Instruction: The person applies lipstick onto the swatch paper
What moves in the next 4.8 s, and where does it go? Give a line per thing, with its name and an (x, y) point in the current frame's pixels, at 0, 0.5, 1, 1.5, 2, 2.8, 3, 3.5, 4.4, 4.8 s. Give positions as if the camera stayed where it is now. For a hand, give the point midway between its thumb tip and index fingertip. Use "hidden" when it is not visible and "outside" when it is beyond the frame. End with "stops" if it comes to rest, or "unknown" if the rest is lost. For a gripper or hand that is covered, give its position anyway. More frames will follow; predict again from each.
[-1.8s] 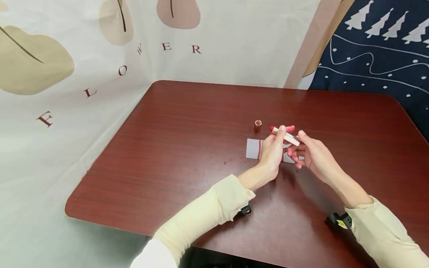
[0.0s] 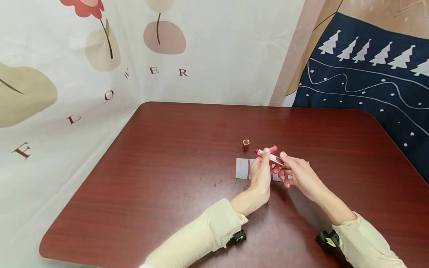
rose-gold lipstick tube: (271, 157) (272, 158) (276, 164) (275, 160) (273, 159) (269, 159) (266, 158) (269, 161) (286, 151) (284, 150)
left hand: (268, 148) (270, 149) (274, 155) (263, 151) (254, 148) (250, 154) (250, 154) (232, 146) (241, 148) (245, 152)
right hand: (270, 162) (273, 163) (276, 169) (275, 165) (272, 163) (267, 161) (266, 160) (268, 164) (282, 152) (281, 150)

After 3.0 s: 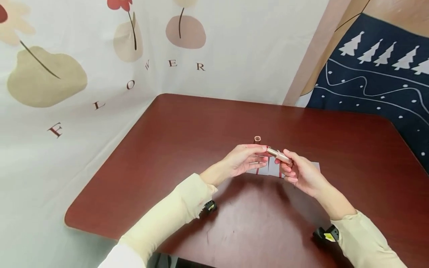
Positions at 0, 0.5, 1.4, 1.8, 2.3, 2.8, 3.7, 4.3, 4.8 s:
rose-gold lipstick tube: (279, 156) (281, 158) (298, 150) (296, 149) (290, 151) (291, 152) (296, 150) (292, 148) (283, 155)
rose-gold lipstick cap: (257, 140) (257, 140) (256, 141) (263, 143) (268, 151) (273, 152) (284, 147) (285, 137) (283, 140)
left hand: (263, 150) (245, 142) (253, 144) (257, 149) (260, 154) (264, 154) (277, 147) (277, 135) (282, 141)
right hand: (278, 157) (280, 161) (294, 151) (293, 149) (290, 151) (292, 152) (289, 151) (282, 151) (276, 146)

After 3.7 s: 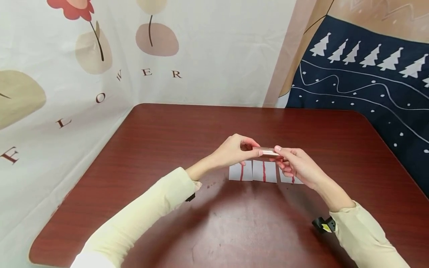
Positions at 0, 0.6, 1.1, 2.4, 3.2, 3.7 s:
rose-gold lipstick tube: (275, 153) (271, 152) (263, 160) (259, 155) (263, 150) (260, 151)
rose-gold lipstick cap: (262, 152) (262, 142) (261, 145) (264, 150) (266, 142) (263, 143)
left hand: (256, 152) (255, 139) (261, 145) (247, 150) (239, 155) (229, 152)
right hand: (268, 155) (261, 155) (255, 150) (260, 150) (262, 143) (259, 143)

